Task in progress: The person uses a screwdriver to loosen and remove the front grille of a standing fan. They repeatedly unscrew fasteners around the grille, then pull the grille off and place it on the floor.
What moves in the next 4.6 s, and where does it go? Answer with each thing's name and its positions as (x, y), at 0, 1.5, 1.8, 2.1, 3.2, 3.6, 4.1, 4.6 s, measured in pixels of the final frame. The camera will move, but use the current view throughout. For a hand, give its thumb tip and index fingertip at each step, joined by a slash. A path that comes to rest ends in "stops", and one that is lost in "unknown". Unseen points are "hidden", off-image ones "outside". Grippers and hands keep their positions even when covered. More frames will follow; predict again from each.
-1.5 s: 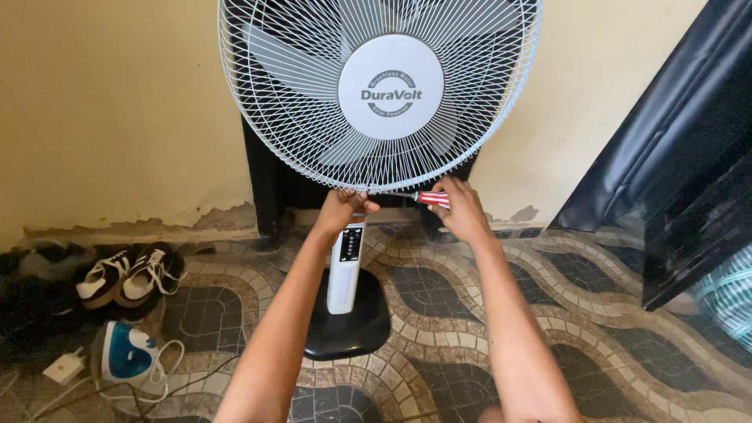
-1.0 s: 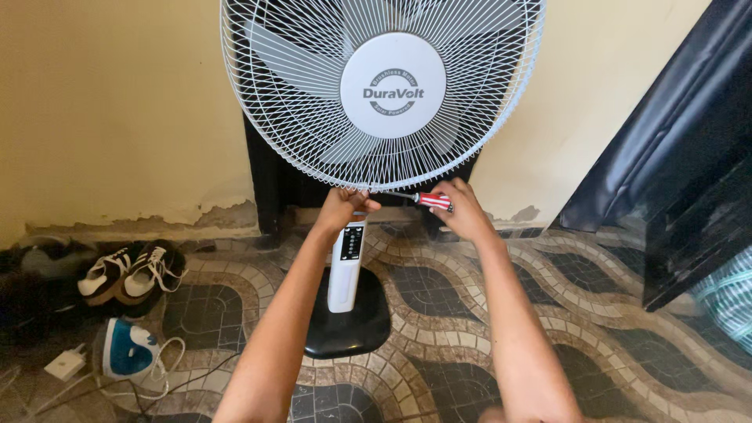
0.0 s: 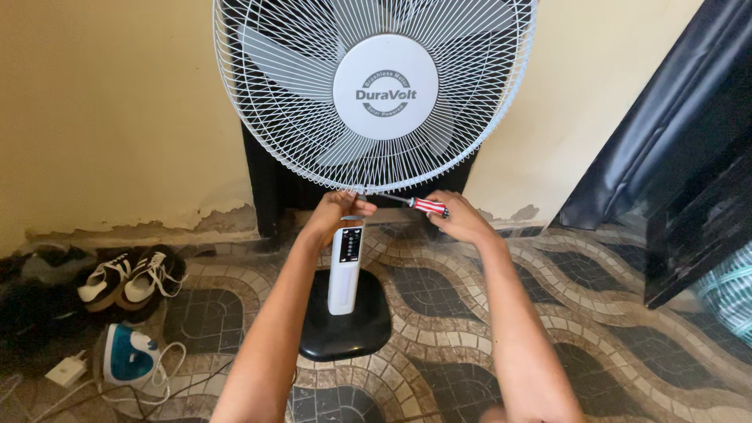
screwdriver with red and white flag-pattern handle: (423, 204) (426, 199) (424, 204) (426, 195) (492, 161) (489, 160) (483, 170) (426, 219)
left hand: (352, 187)/(361, 204) (352, 191)/(362, 202) (352, 190)/(362, 201) (352, 190)/(362, 203) (282, 124)/(261, 115) (280, 127)/(257, 118) (247, 149)/(250, 137) (360, 200)/(363, 191)
right hand: (427, 214)/(428, 199) (431, 208)/(438, 192) (424, 213)/(429, 199) (433, 204)/(438, 188) (464, 154)/(465, 149) (464, 154)/(465, 149) (467, 164)/(464, 170) (427, 235)/(418, 225)

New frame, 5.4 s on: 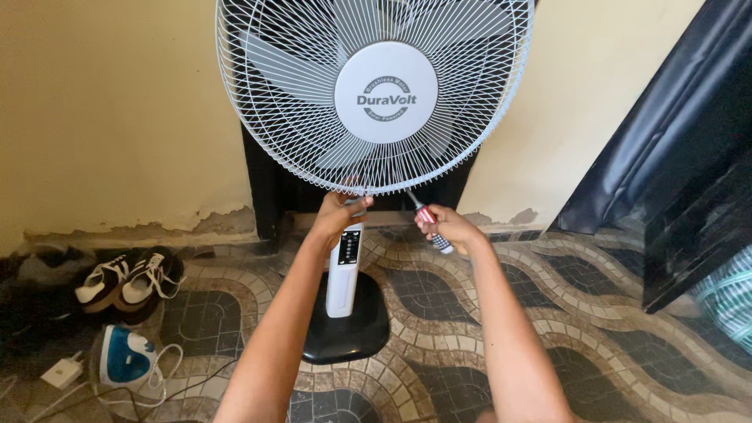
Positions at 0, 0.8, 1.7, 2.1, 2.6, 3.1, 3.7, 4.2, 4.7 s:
screwdriver with red and white flag-pattern handle: (424, 215) (409, 196) (416, 216) (417, 207) (419, 203) stops
left hand: (368, 202)/(361, 184) (356, 194)/(337, 176) (361, 204)/(366, 200) (357, 196)/(365, 197) (356, 196)/(365, 200) (356, 197)/(363, 205) stops
right hand: (419, 223)/(416, 214) (394, 196)/(393, 187) (416, 228)/(412, 212) (418, 220)/(415, 204) (423, 214)/(417, 196) (424, 214)/(431, 198) (421, 216)/(435, 206) (423, 213)/(434, 197) (427, 210)/(441, 191)

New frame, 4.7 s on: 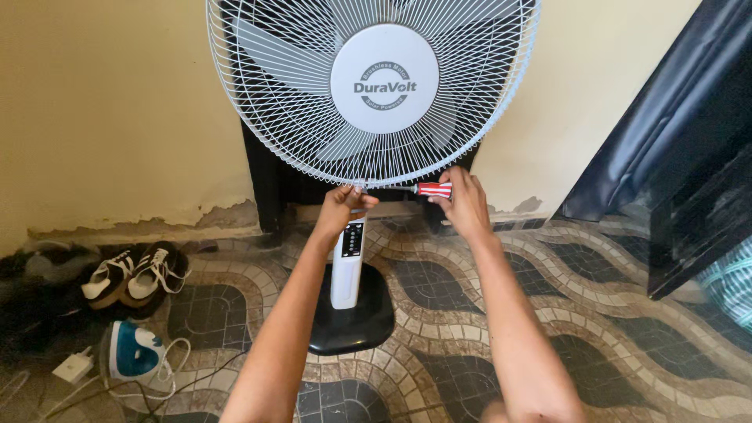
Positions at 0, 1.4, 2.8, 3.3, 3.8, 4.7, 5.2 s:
left hand: (358, 188)/(367, 196) (350, 189)/(356, 186) (354, 189)/(359, 176) (348, 186)/(358, 184) (349, 185)/(359, 179) stops
right hand: (431, 199)/(445, 180) (439, 190)/(445, 181) (440, 192)/(446, 180) (441, 191)/(442, 193) (458, 178)/(447, 185) (450, 181)/(448, 192) (455, 175)/(449, 184)

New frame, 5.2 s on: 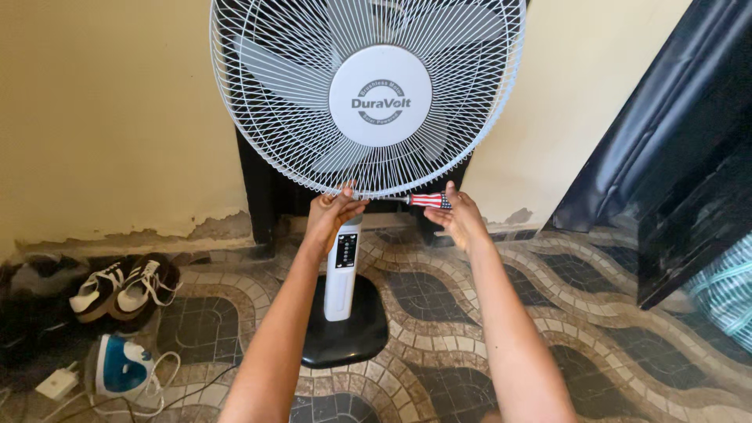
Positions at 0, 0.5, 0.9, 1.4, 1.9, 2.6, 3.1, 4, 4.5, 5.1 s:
left hand: (348, 192)/(355, 189) (315, 184)/(351, 181) (313, 184)/(353, 183) (312, 185)/(354, 184) (315, 188)/(356, 188) (316, 188)/(355, 187) (316, 186)/(356, 186) (334, 186)/(354, 182) (333, 178)/(338, 173) (335, 179)/(340, 172)

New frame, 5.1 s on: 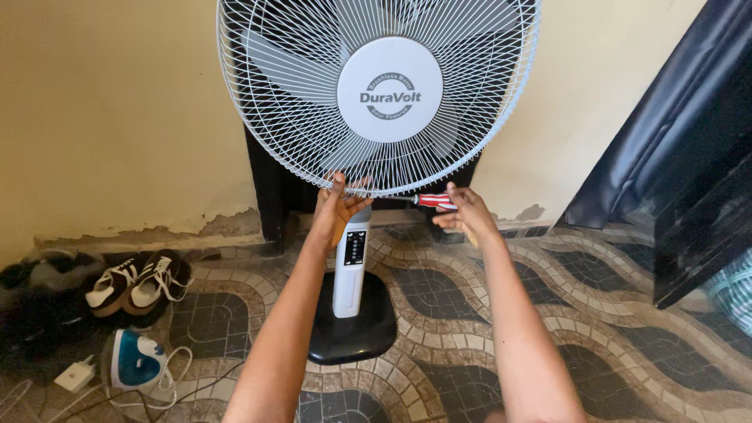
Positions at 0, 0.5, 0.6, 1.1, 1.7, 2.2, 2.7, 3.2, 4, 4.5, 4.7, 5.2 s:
left hand: (338, 177)/(344, 170) (338, 176)/(344, 170) (339, 176)/(345, 170) (337, 177)/(346, 169) (324, 174)/(345, 168) stops
right hand: (450, 189)/(448, 192) (454, 188)/(448, 188) (454, 186)/(447, 200) (451, 195)/(447, 183) (450, 194)/(448, 185) (448, 191)/(449, 185) (449, 186)/(445, 198) (449, 191)/(440, 203) (437, 206)/(434, 211) (428, 208)/(438, 201) (430, 212)/(442, 198) (434, 212)/(440, 195)

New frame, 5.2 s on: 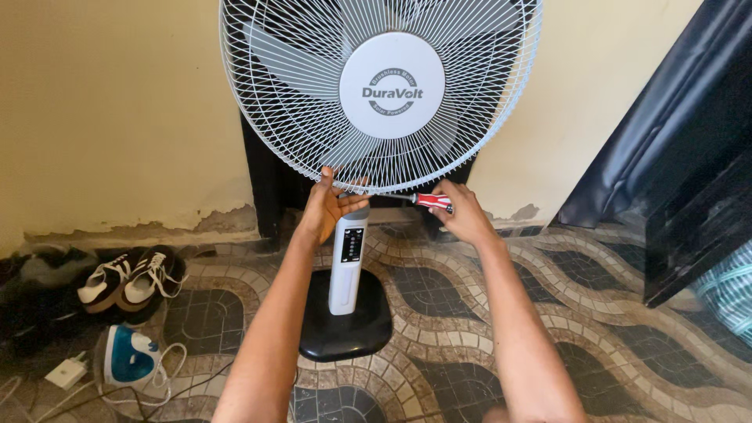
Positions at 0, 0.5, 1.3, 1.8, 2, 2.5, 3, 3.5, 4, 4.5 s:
screwdriver with red and white flag-pattern handle: (424, 200) (427, 199) (497, 150) (502, 154) (505, 154) (493, 170) (436, 213) (416, 204) stops
left hand: (323, 168)/(345, 164) (325, 169)/(346, 165) (289, 132)/(240, 118) (290, 124)/(243, 111) (286, 122)/(240, 111) (298, 137)/(242, 118) (335, 179)/(337, 164) (329, 177)/(335, 170) stops
right hand: (433, 210)/(439, 193) (435, 205)/(449, 187) (477, 150)/(477, 141) (473, 149)/(479, 140) (474, 149)/(481, 143) (492, 161)/(482, 161) (440, 228)/(432, 213) (418, 216)/(414, 200) (422, 215)/(419, 197) (421, 211)/(421, 193)

